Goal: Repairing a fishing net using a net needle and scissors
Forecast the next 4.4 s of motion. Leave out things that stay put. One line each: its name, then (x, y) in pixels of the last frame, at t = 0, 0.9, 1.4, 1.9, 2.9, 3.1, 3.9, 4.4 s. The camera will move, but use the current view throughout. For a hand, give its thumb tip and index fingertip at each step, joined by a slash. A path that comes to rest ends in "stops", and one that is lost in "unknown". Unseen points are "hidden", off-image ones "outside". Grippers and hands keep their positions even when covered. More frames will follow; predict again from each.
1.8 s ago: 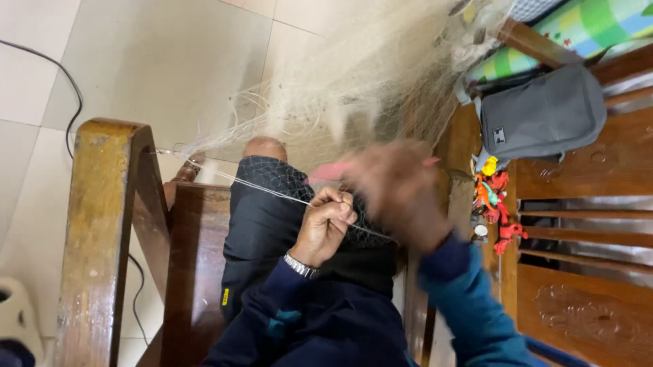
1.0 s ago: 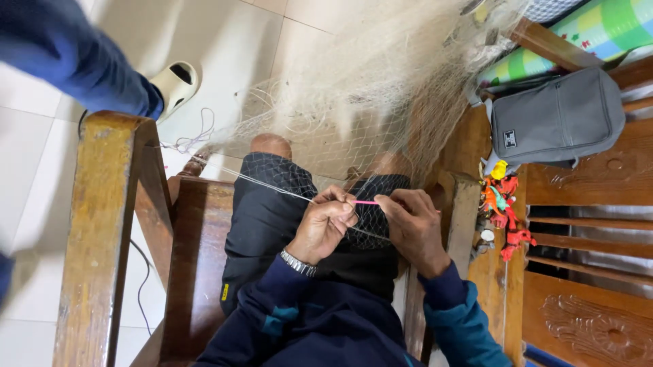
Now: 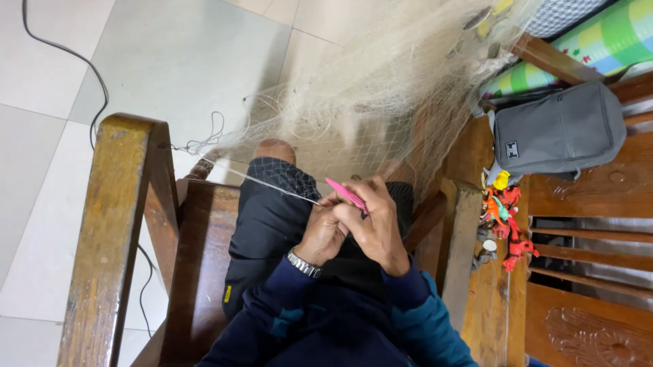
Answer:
pink net needle: (351, 197) (464, 199) (346, 327) (324, 358) (344, 331) (341, 327) (375, 262) (367, 267)
pale mesh fishing net: (371, 112) (373, 112) (377, 116) (381, 116) stops
left hand: (358, 210)/(353, 201) (362, 209)/(353, 204) (362, 218)/(350, 213) (361, 224)/(348, 220) (360, 221)/(369, 202) (358, 223)/(367, 214) (364, 215)/(353, 209) (367, 213)/(352, 209)
right hand: (338, 205)/(341, 185) (472, 202)/(449, 196) (349, 325)/(328, 317) (330, 361)/(307, 355) (345, 330)/(324, 328) (343, 325)/(321, 329) (363, 252)/(355, 246) (357, 257)/(348, 253)

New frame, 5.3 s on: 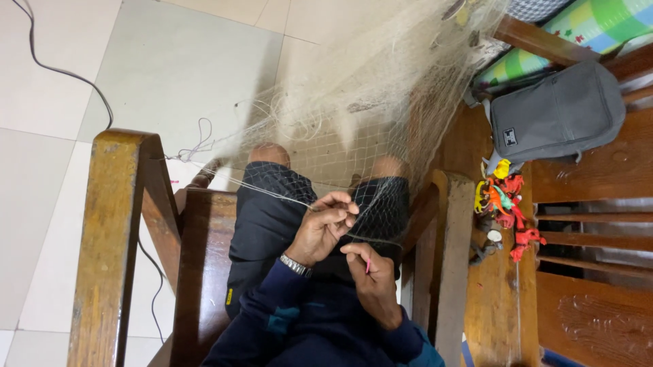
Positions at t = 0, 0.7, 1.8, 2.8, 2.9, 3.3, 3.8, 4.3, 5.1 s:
pink net needle: (368, 267) (377, 267) (344, 262) (395, 244) (375, 223) (361, 213) (359, 215) (325, 209) (192, 276)
pale mesh fishing net: (364, 112) (353, 116) (356, 115) (357, 113) (356, 113) (351, 114) (348, 114) (352, 113) (345, 116)
left hand: (346, 213)/(349, 200) (348, 215)/(356, 207) (344, 208)/(334, 204) (331, 202)/(323, 198) (331, 203)/(324, 197) (330, 205)/(324, 197) (330, 207)/(326, 198) (330, 210)/(330, 200) (324, 210)/(323, 199)
right hand: (349, 254)/(340, 252) (353, 254)/(344, 254) (333, 253)/(322, 248) (389, 241)/(381, 224) (380, 230)/(369, 210) (367, 217)/(362, 208) (364, 221)/(358, 212) (331, 216)/(324, 203) (215, 257)/(200, 266)

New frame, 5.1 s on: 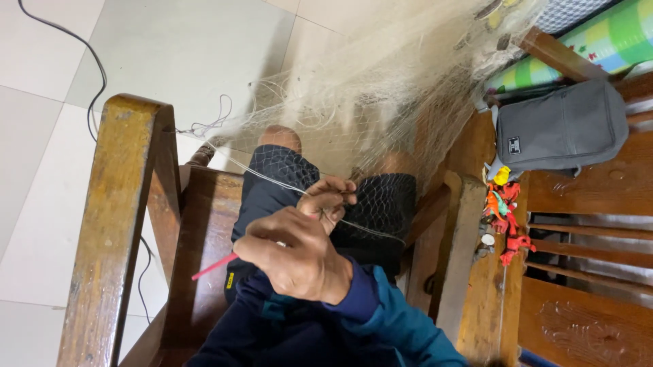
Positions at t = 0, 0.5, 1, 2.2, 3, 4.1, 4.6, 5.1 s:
pink net needle: (231, 258) (276, 183) (212, 199) (200, 260) (206, 237) (397, 177) (385, 212) (392, 208)
pale mesh fishing net: (375, 106) (362, 104) (383, 105) (367, 108) (375, 110) (377, 109) stops
left hand: (342, 200)/(343, 189) (285, 180)/(294, 169) (345, 207)/(346, 192) (350, 203)/(346, 195) (355, 210)/(352, 201) (359, 209)/(353, 196) stops
right hand: (254, 240)/(238, 249) (275, 185)/(267, 181) (228, 195)/(211, 191) (229, 241)/(209, 255) (229, 231)/(203, 232) (412, 179)/(401, 170) (403, 205)/(389, 203) (395, 206)/(391, 200)

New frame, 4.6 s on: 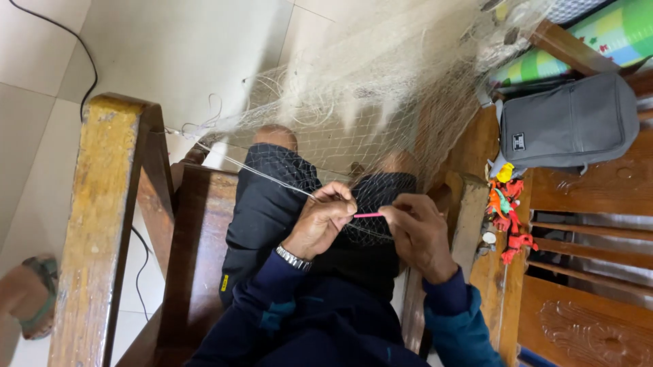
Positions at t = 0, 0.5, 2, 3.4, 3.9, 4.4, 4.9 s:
pink net needle: (380, 214) (387, 209) (342, 193) (257, 313) (230, 288) (271, 282) (378, 209)
left hand: (355, 211)/(348, 197) (355, 210)/(349, 198) (356, 214)/(350, 203) (351, 219)/(348, 213) (340, 214)/(339, 208) (339, 208)/(331, 202) (337, 204)/(334, 200)
right hand: (398, 207)/(384, 205) (390, 208)/(386, 201) (330, 206)/(339, 184) (264, 317)/(251, 302) (236, 289)/(233, 290) (283, 281)/(261, 274) (389, 209)/(378, 207)

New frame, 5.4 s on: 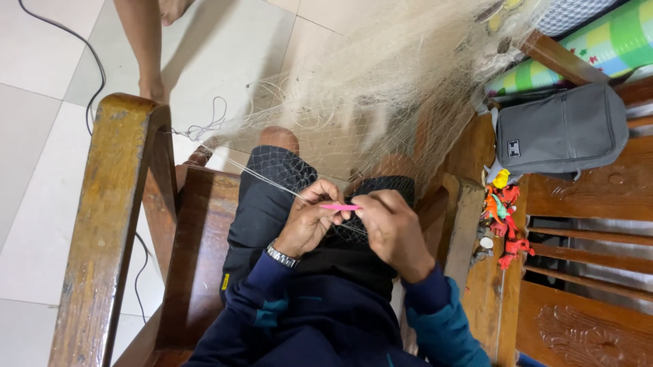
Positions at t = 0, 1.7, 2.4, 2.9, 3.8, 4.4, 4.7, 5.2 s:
pink net needle: (353, 208) (438, 122) (430, 189) (414, 202) (321, 268) stops
left hand: (338, 204)/(336, 199) (340, 210)/(335, 204) (331, 201)/(336, 188) (322, 207)/(333, 195) (338, 230)/(347, 219) (324, 213)/(330, 213) (330, 209)/(332, 213) (326, 208)/(325, 213)
right hand: (360, 210)/(354, 203) (440, 126)/(428, 134) (429, 188)/(430, 182) (413, 206)/(410, 204) (325, 265)/(323, 268) (324, 270)/(322, 270) (325, 268)/(323, 270) (325, 267)/(322, 265)

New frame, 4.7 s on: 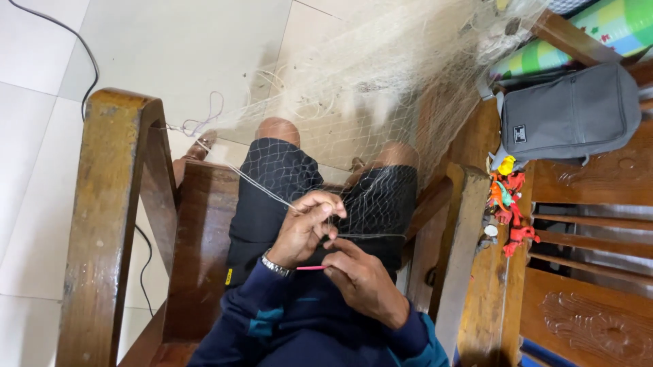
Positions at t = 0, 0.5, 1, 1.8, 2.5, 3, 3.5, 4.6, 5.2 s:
pink net needle: (322, 267) (322, 265) (365, 231) (390, 202) (325, 224) (270, 330) (414, 145) (327, 94) (295, 212)
left hand: (330, 207)/(332, 211) (326, 205)/(325, 211) (317, 212)/(320, 213) (314, 211)/(319, 213) (322, 211)/(324, 212) (319, 210)/(317, 210) (324, 213)/(324, 196) (342, 200)/(340, 195) (330, 206)/(332, 196)
right hand: (326, 267)/(325, 269) (327, 265)/(324, 264) (370, 236)/(366, 232) (379, 202)/(366, 204) (316, 234)/(317, 235) (279, 320)/(266, 318) (420, 140)/(414, 130) (326, 84)/(316, 70) (291, 224)/(276, 215)

